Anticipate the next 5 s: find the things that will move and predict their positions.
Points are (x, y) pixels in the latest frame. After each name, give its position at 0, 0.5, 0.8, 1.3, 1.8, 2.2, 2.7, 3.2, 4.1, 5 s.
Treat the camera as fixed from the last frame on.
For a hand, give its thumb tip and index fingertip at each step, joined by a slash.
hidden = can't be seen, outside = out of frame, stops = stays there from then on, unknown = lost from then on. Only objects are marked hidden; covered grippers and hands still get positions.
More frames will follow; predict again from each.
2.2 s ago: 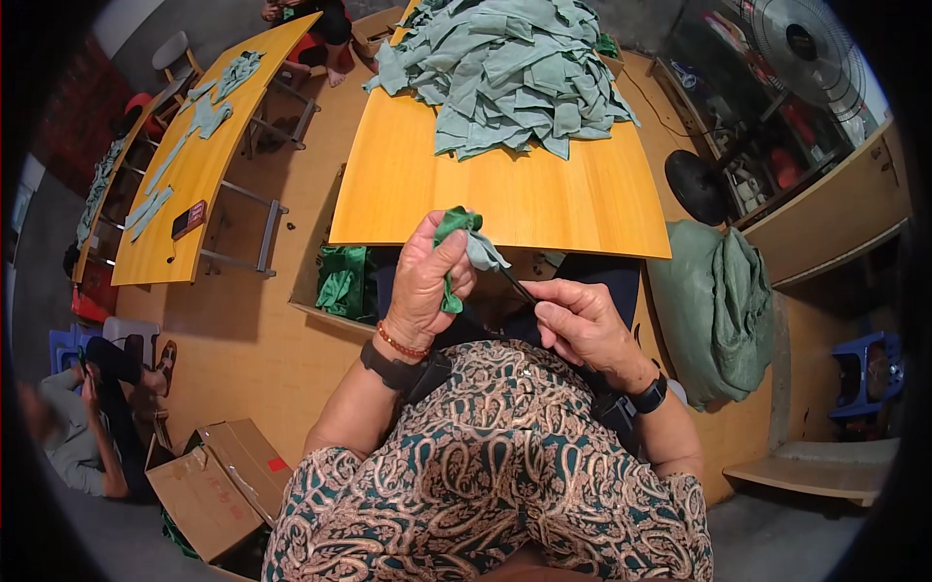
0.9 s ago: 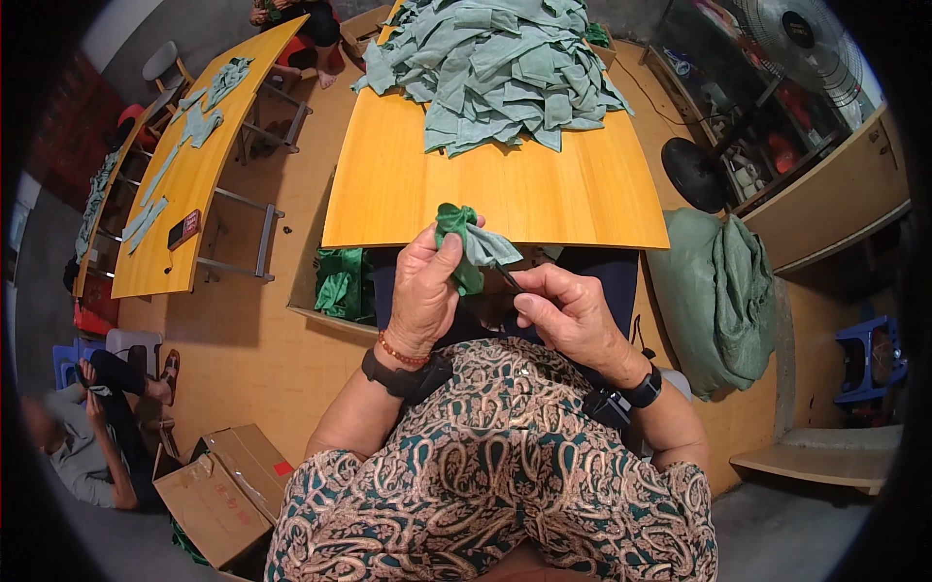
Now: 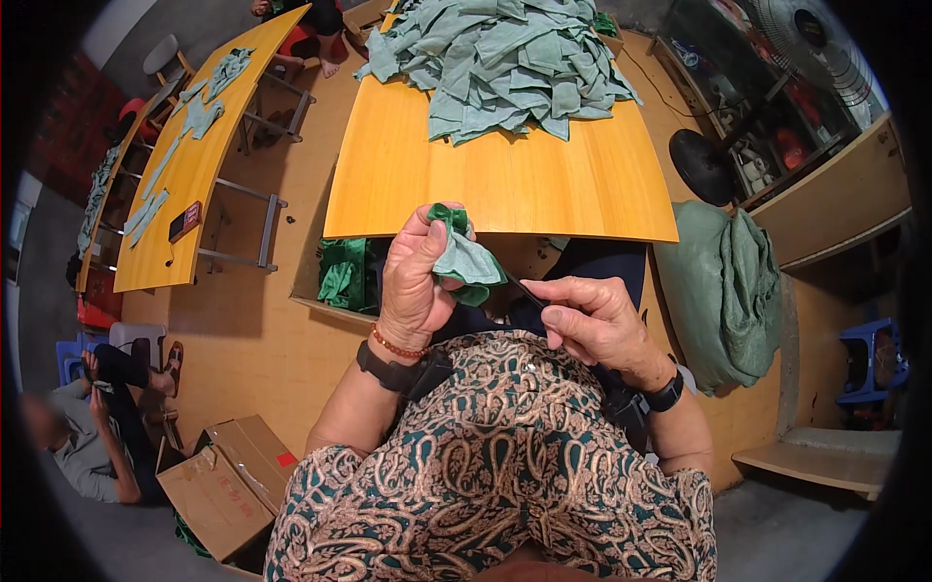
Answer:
green fabric sleeve: (463, 258) (473, 234) (469, 236) (466, 240) (471, 236) (477, 210) (479, 245) (491, 246) (490, 257) (505, 259)
thin black rod: (527, 292) (509, 277) (515, 274) (522, 283) (521, 277) (521, 258) (522, 284) (533, 274) (538, 287) (540, 288)
left hand: (439, 220)/(455, 209) (483, 241)/(516, 231) (430, 218)/(465, 207) (430, 214)/(448, 207) (459, 226)/(487, 222) (475, 229)/(494, 227) (463, 228)/(479, 218) (497, 249)/(499, 235) (462, 233)/(477, 223) (493, 258)/(502, 252)
right hand: (549, 315)/(526, 288) (523, 293)/(506, 280) (533, 294)/(518, 279) (558, 315)/(538, 304) (548, 298)/(531, 297) (529, 262)/(513, 262) (534, 293)/(519, 287) (539, 284)/(525, 274) (549, 293)/(534, 290) (552, 290)/(539, 290)

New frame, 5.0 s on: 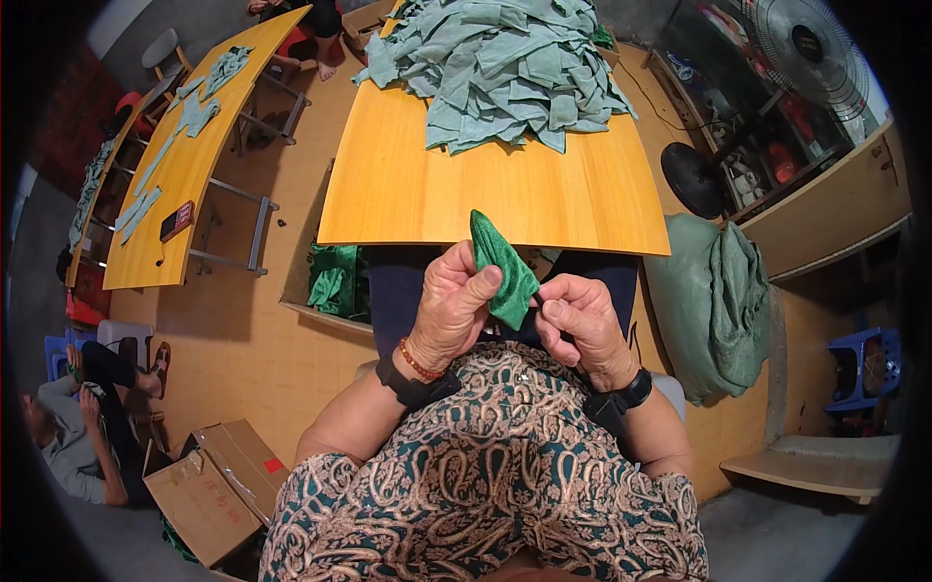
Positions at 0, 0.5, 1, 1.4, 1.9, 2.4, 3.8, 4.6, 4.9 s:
green fabric sleeve: (502, 271) (479, 260) (486, 268) (464, 250) (268, 235) hidden hidden hidden hidden
thin black rod: (536, 300) (532, 300) (526, 306) (527, 303) (545, 279) (568, 266) (521, 234) (535, 256) (550, 251)
pale green fabric sleeve: hidden hidden hidden hidden hidden hidden (474, 219) (495, 262) (489, 262)
left hand: (491, 269)/(500, 263) (461, 239)/(461, 233) (508, 273)/(511, 271) (433, 224)/(455, 221) (243, 210)/(249, 208) (343, 158)/(333, 151) (472, 272)/(462, 269) (473, 263)/(484, 247) (473, 268)/(479, 253)
right hand: (549, 302)/(535, 301) (550, 312)/(535, 311) (535, 307)/(521, 308) (539, 306)/(526, 310) (562, 297)/(551, 296) (576, 284)/(564, 282) (507, 244)/(504, 245) (526, 287)/(520, 275) (530, 277)/(529, 266)

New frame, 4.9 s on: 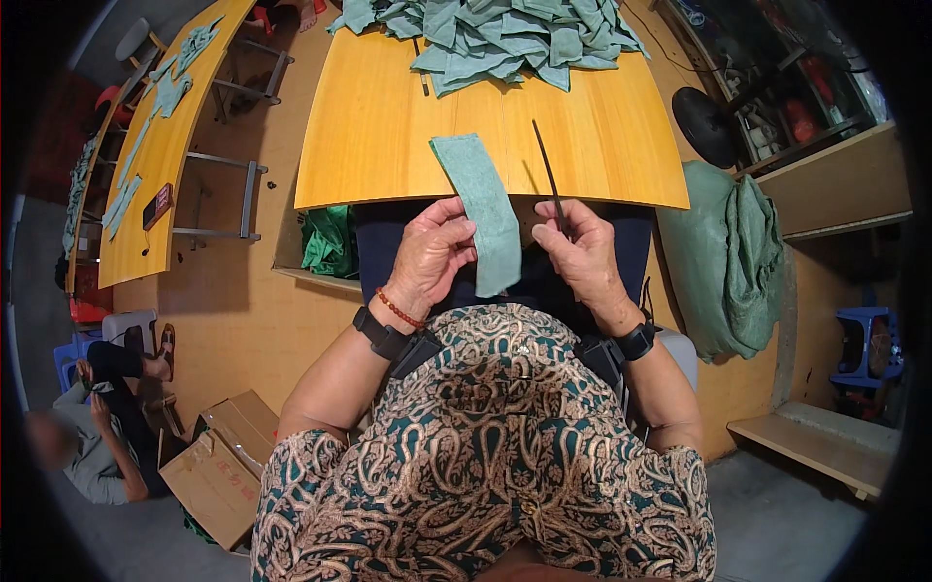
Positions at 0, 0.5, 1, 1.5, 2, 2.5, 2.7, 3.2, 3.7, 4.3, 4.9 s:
thin black rod: (556, 201) (503, 192) (503, 197) (511, 198) (530, 196) (513, 253) (509, 257) (521, 257) (518, 257) (491, 243) (487, 247)
pale green fabric sleeve: (488, 214) (489, 203) (481, 213) (484, 223) (459, 238) (455, 244) (466, 245) (465, 236) (478, 231) (465, 210) (465, 208)
left hand: (470, 221)/(477, 204) (476, 230)/(487, 210) (477, 215)/(479, 221) (492, 226)/(486, 223) (456, 208)/(468, 183) (448, 214)/(456, 194) (451, 217)/(451, 206) (449, 208)/(451, 199) (455, 207)/(469, 202) (446, 191)/(452, 178) (440, 189)/(460, 200)
right hand: (534, 230)/(533, 218) (487, 223)/(497, 222) (494, 221)/(493, 225) (498, 222)/(503, 235) (534, 221)/(515, 236) (538, 273)/(517, 268) (537, 276)/(516, 274) (546, 279)/(525, 271) (536, 272)/(515, 268) (508, 251)/(487, 261) (502, 256)/(486, 266)

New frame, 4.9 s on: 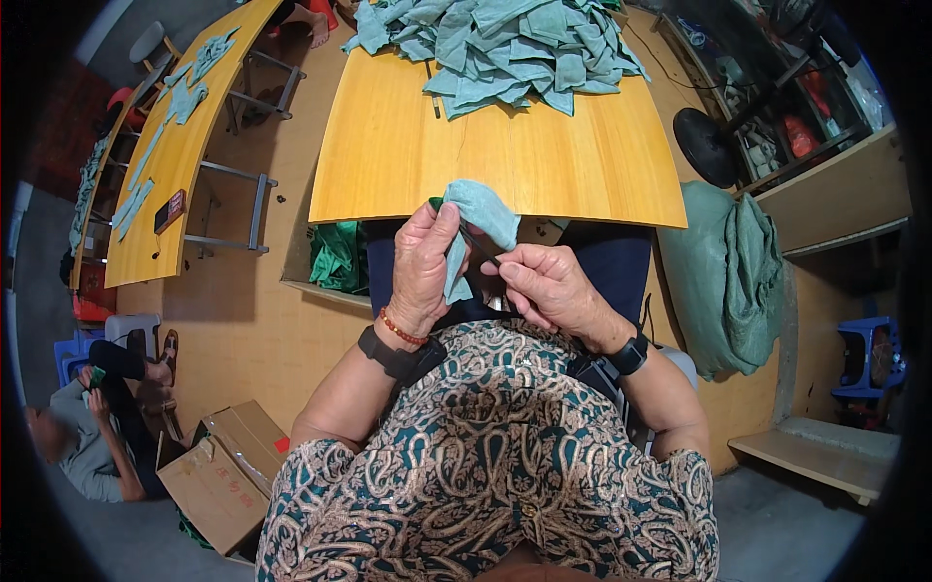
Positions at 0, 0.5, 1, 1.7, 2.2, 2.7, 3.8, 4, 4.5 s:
thin black rod: (492, 259) (525, 250) (524, 259) (507, 266) (509, 254) (508, 261) (503, 258) (503, 260) (490, 250)
pale green fabric sleeve: (472, 221) (470, 220) (457, 232) (478, 242) (467, 236) (461, 232) (447, 228) stops
left hand: (449, 202)/(467, 214) (451, 210)/(464, 221) (433, 206)/(449, 223) (472, 213)/(506, 229) (449, 208)/(465, 218) (459, 214)/(482, 216) (434, 204)/(449, 209) (441, 214)/(458, 204) (461, 220)/(472, 206)
right hand: (506, 267)/(491, 278) (552, 273)/(532, 264) (548, 280)/(528, 272) (519, 273)/(502, 276) (529, 266)/(510, 270) (533, 277)/(514, 280) (531, 274)/(514, 275) (528, 276)/(510, 277) (503, 262)/(495, 268)

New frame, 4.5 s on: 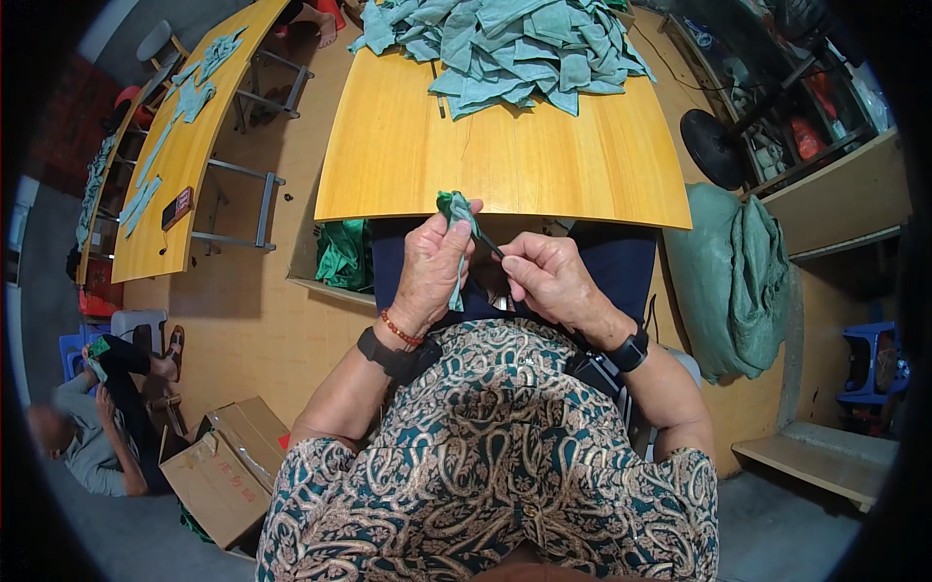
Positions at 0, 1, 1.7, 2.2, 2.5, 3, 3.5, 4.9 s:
thin black rod: (494, 249) (515, 246) (514, 248) (516, 247) (515, 245) (505, 255) (490, 262) (489, 243)
pale green fabric sleeve: (457, 227) (440, 225) (448, 233) (451, 227) (452, 235) (441, 242) (452, 242) (455, 231)
left hand: (464, 219)/(477, 205) (448, 207)/(462, 199) (446, 217)/(464, 203) (459, 222)/(460, 218) (454, 228)/(469, 207) (433, 225)/(445, 208) (451, 216)/(460, 210) (457, 213)/(485, 210)
right hand: (506, 262)/(498, 268) (547, 276)/(524, 252) (543, 270)/(521, 253) (542, 265)/(522, 248) (546, 270)/(523, 255) (543, 281)/(519, 264) (518, 283)/(497, 270) (505, 258)/(491, 252)

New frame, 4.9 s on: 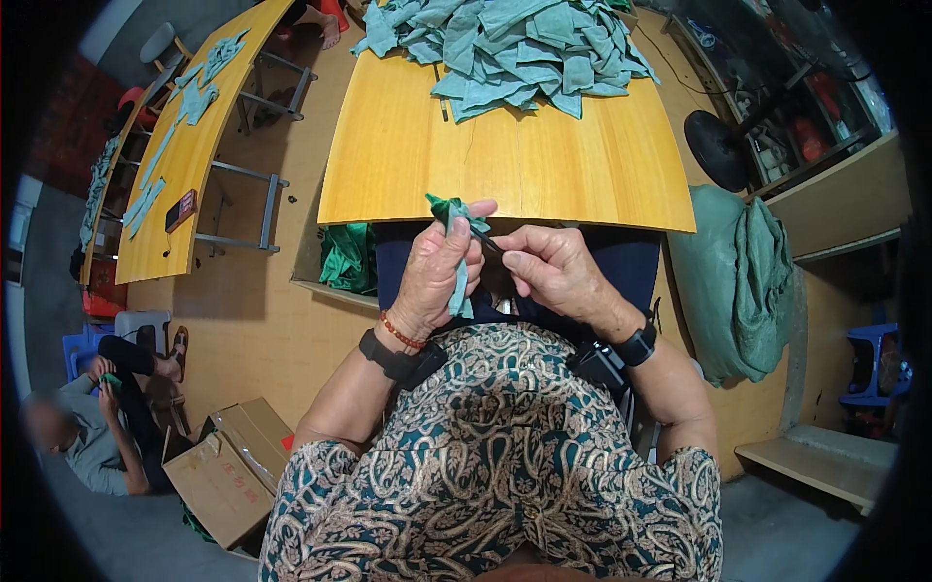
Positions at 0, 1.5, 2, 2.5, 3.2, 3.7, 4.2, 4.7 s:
thin black rod: (492, 246) (494, 260) (490, 245) (497, 258) (513, 252) (503, 268) (508, 265) (500, 265)
left hand: (460, 216)/(489, 212) (459, 225)/(497, 235) (437, 215)/(450, 200) (431, 214)/(448, 186) (448, 221)/(439, 208) (461, 233)/(444, 219) (448, 239)/(443, 220) (458, 233)/(454, 228)
right hand: (508, 260)/(494, 255) (516, 279)/(499, 269) (516, 274)/(504, 248) (531, 285)/(511, 269) (545, 281)/(525, 267) (550, 293)/(528, 279) (554, 294)/(533, 283) (526, 287)/(509, 279)

